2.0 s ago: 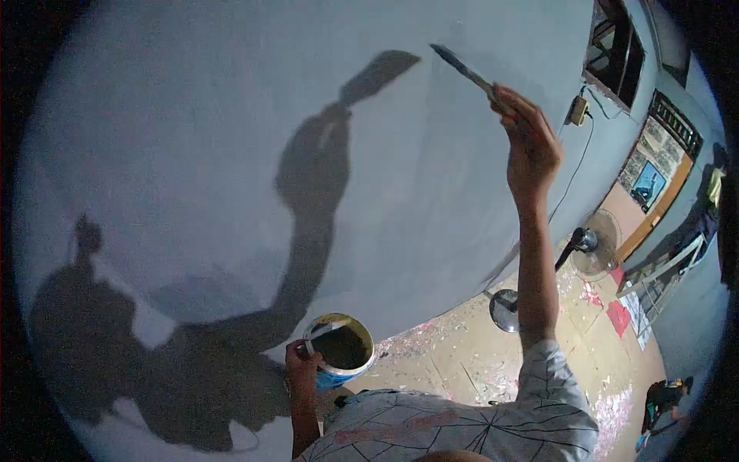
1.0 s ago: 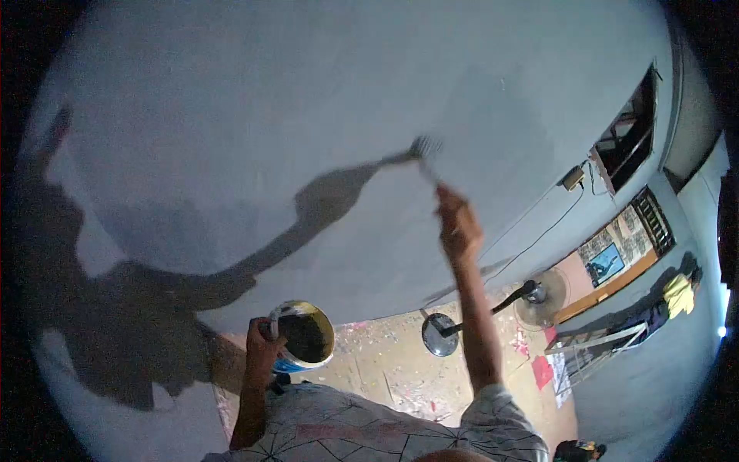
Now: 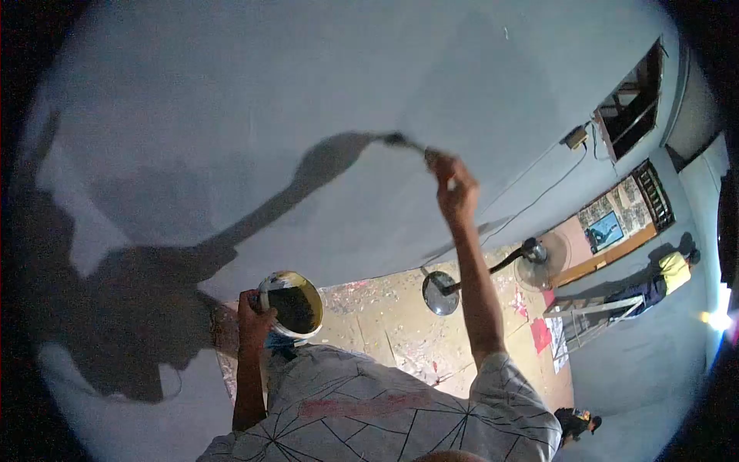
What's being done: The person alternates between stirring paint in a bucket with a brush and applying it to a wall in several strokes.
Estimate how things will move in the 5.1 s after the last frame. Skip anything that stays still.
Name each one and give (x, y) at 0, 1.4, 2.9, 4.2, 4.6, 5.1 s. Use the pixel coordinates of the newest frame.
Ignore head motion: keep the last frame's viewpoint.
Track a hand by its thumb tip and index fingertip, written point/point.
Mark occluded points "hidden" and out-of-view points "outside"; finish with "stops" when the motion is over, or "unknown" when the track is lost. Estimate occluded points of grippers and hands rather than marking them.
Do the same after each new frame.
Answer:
flat paintbrush with a pale handle: (416, 147) (433, 122) (509, 85) (377, 205) (398, 326) (440, 359)
small blue and white paint bucket: (289, 307) (295, 311) (296, 313) (299, 314) (324, 314) (380, 318)
left hand: (276, 311)/(261, 294) (277, 312)/(263, 296) (277, 311)/(264, 295) (281, 312)/(271, 294) (311, 303)/(309, 286) (369, 301)/(370, 296)
right hand: (440, 166)/(436, 156) (435, 160)/(438, 146) (508, 104)/(509, 93) (379, 234)/(378, 218) (416, 337)/(409, 333) (441, 383)/(434, 376)

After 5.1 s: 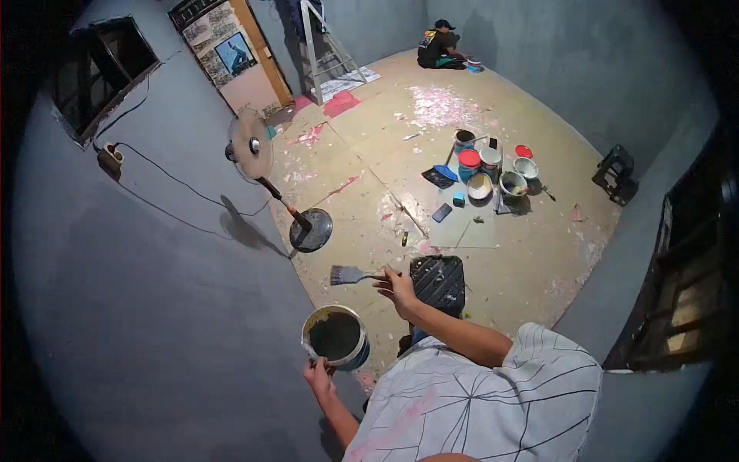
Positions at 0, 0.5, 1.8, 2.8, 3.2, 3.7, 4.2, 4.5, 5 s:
flat paintbrush with a pale handle: (360, 275) (363, 331) (370, 332) (392, 368) (384, 358) (398, 360) (404, 329) (393, 317) (260, 354)
small blue and white paint bucket: (336, 338) (356, 374) (369, 354) (403, 356) (403, 354) (409, 352) (402, 351) (382, 368) (358, 410)
left hand: (322, 357)/(317, 354) (344, 380)/(343, 381) (357, 377)/(351, 375) (394, 383)/(380, 378) (397, 380)/(382, 377) (402, 377)/(389, 376) (394, 378)/(385, 376) (381, 398)/(372, 395) (364, 432)/(359, 435)
right hand: (387, 266)/(382, 273) (385, 317)/(381, 322) (378, 326)/(373, 327) (394, 371)/(391, 367) (389, 363)/(386, 359) (398, 361)/(399, 359) (402, 310)/(402, 316) (397, 286)/(396, 295) (268, 317)/(265, 328)

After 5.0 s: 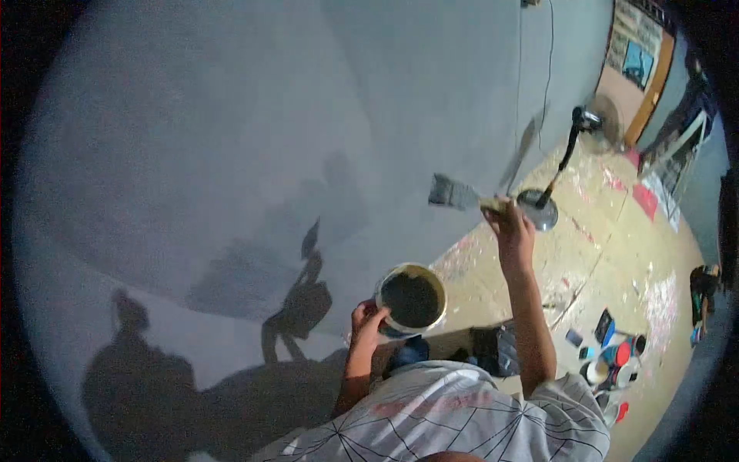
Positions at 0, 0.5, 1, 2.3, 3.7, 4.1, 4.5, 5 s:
flat paintbrush with a pale handle: (471, 200) outside (314, 46) (304, 42) (368, 169) (278, 38) (284, 18) (331, 94)
small blue and white paint bucket: (410, 300) (358, 309) (370, 298) (367, 296) (364, 303) (363, 302) (363, 304) (370, 309)
left hand: (387, 309)/(381, 305) (340, 314)/(338, 315) (356, 307)/(355, 309) (352, 310)/(348, 309) (349, 306)/(343, 304) (346, 305)/(345, 304) (347, 305)/(342, 304) (354, 313)/(350, 310)
right hand: (515, 202)/(497, 200) (351, 10)/outside (367, 46)/(342, 38) (355, 38)/(329, 28) (397, 174)/(381, 168) (315, 40)/(309, 26) (307, 26)/(298, 17) (361, 122)/(347, 109)

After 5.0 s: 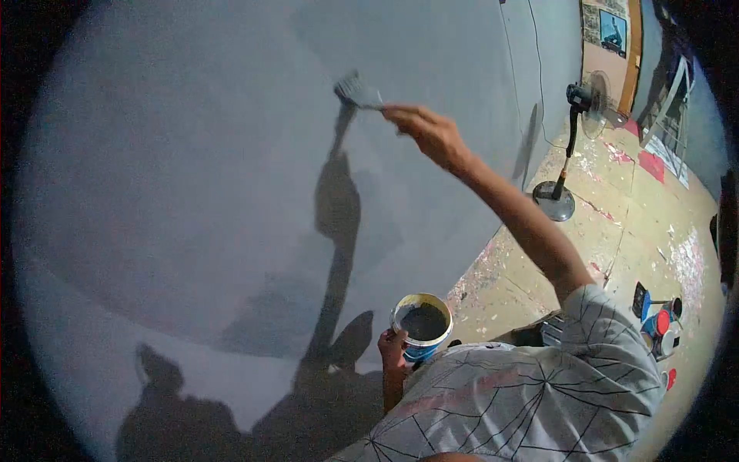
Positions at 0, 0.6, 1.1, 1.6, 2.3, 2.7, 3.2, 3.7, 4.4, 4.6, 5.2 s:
flat paintbrush with a pale handle: (369, 100) (462, 243) (496, 305) (490, 326) (492, 319) (537, 301) (547, 287) (527, 298) (487, 218) (451, 145) (292, 35)
small blue and white paint bucket: (420, 327) (439, 329) (487, 318) (511, 327) (517, 331) (513, 320) (513, 310) (507, 312) (449, 302) (432, 309) (403, 329)
left hand: (405, 334)/(399, 331) (419, 342)/(415, 344) (465, 333)/(457, 325) (487, 341)/(482, 327) (492, 341)/(488, 326) (489, 332)/(484, 321) (490, 323)/(484, 313) (486, 321)/(479, 312) (427, 319)/(424, 319) (416, 330)/(407, 321) (387, 345)/(382, 346)
right hand: (403, 126)/(389, 114) (485, 221)/(478, 226) (504, 308)/(500, 300) (499, 334)/(494, 329) (494, 329)/(490, 324) (545, 298)/(540, 298) (551, 291)/(549, 285) (544, 301)/(541, 292) (515, 214)/(506, 221) (498, 138)/(483, 145) (350, 37)/(324, 25)

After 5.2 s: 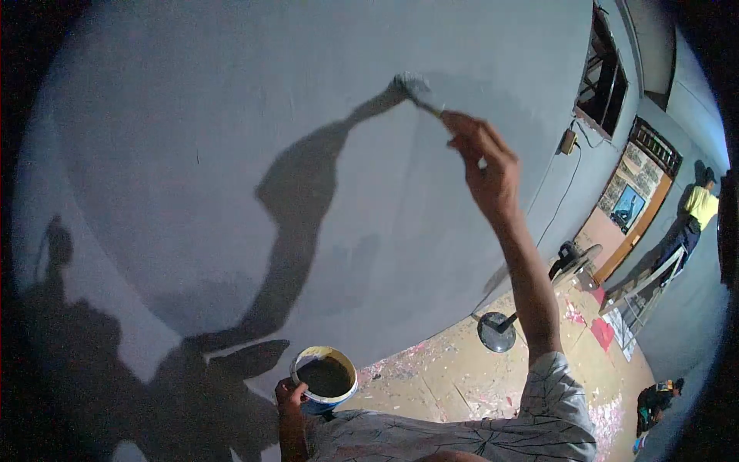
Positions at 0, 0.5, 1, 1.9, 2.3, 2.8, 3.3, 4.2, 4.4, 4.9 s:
flat paintbrush with a pale handle: (426, 103) (406, 148) (388, 264) (401, 141) (398, 172) (386, 243) (380, 238) (390, 306) (418, 340) (463, 399)
small blue and white paint bucket: (323, 379) (335, 366) (329, 377) (333, 375) (333, 374) (331, 375) (331, 376) (334, 381) (340, 384) (368, 410)
left hand: (303, 385)/(297, 384) (313, 373)/(309, 373) (316, 384)/(309, 378) (314, 376)/(309, 373) (316, 375)/(308, 372) (314, 378)/(297, 368) (316, 379)/(301, 370) (320, 382)/(307, 373) (320, 387)/(308, 378) (345, 413)/(336, 402)
right hand: (461, 138)/(455, 117) (447, 171)/(436, 158) (417, 271)/(406, 261) (445, 160)/(432, 145) (439, 180)/(424, 163) (414, 253)/(404, 245) (404, 262)/(395, 249) (411, 320)/(407, 311) (436, 351)/(435, 344) (488, 411)/(477, 407)

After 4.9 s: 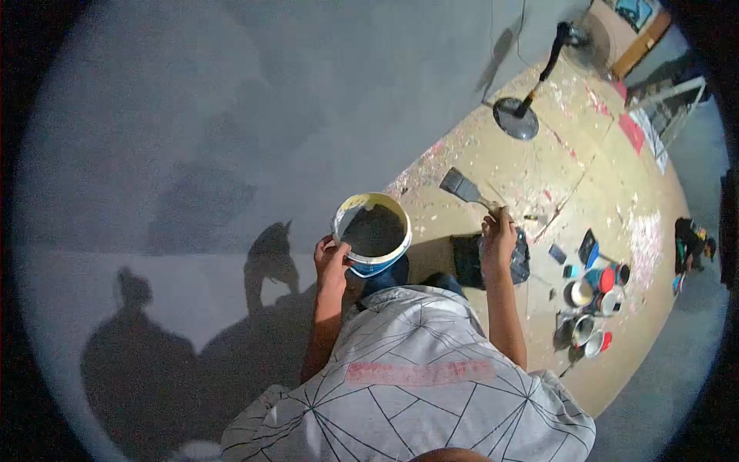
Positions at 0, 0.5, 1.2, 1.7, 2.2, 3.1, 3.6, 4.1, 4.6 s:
flat paintbrush with a pale handle: (475, 195) (430, 249) (437, 301) (450, 298) (467, 292) (491, 283) (481, 271) (425, 208) outside
small blue and white paint bucket: (372, 233) (432, 265) (444, 303) (454, 305) (453, 305) (449, 296) (432, 288) (370, 243) (306, 231)
left hand: (347, 246)/(336, 236) (399, 278)/(394, 253) (414, 314)/(409, 286) (427, 315)/(421, 288) (429, 315)/(421, 288) (424, 305)/(415, 281) (409, 295)/(396, 272) (342, 254)/(329, 240) (288, 243)/(273, 235)
right hand: (507, 209)/(495, 205) (435, 268)/(431, 255) (445, 310)/(444, 302) (450, 304)/(457, 297) (468, 298)/(473, 292) (499, 281)/(497, 277) (484, 270)/(483, 265) (457, 205)/(444, 209) outside

